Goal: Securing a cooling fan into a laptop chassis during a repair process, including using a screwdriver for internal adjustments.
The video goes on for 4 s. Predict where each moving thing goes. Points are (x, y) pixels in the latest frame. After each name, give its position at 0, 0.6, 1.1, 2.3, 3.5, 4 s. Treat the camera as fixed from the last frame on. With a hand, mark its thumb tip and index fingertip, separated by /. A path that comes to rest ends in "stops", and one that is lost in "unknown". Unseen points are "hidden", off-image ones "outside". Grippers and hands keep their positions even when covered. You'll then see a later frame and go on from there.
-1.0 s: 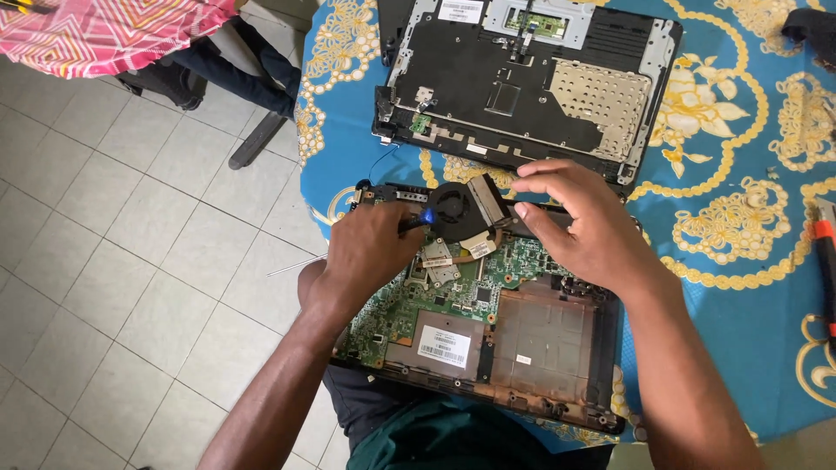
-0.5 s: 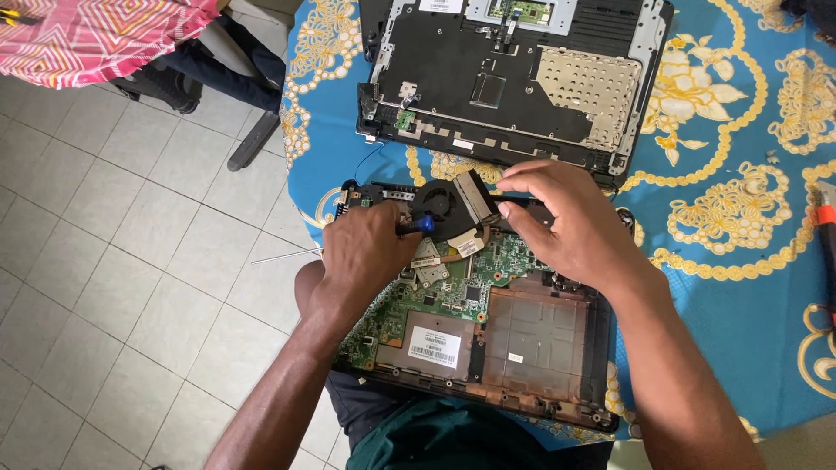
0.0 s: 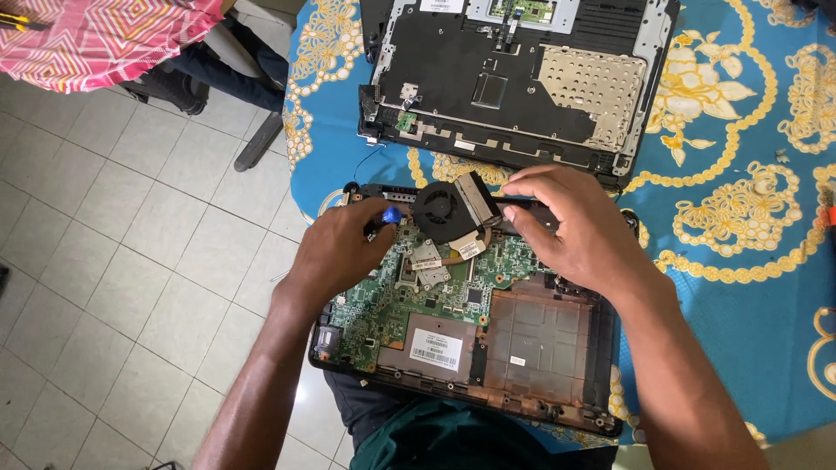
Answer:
screwdriver with blue-capped black handle: (379, 222) (385, 215) (392, 189) (392, 196) (394, 194) (397, 185)
left hand: (391, 231)/(397, 218) (395, 221)/(406, 209) (400, 205)/(391, 220) (414, 218)/(386, 231) (404, 212)/(391, 225) (404, 215)/(404, 220)
right hand: (514, 213)/(504, 192) (510, 218)/(500, 197) (497, 224)/(491, 200) (494, 229)/(491, 202) stops

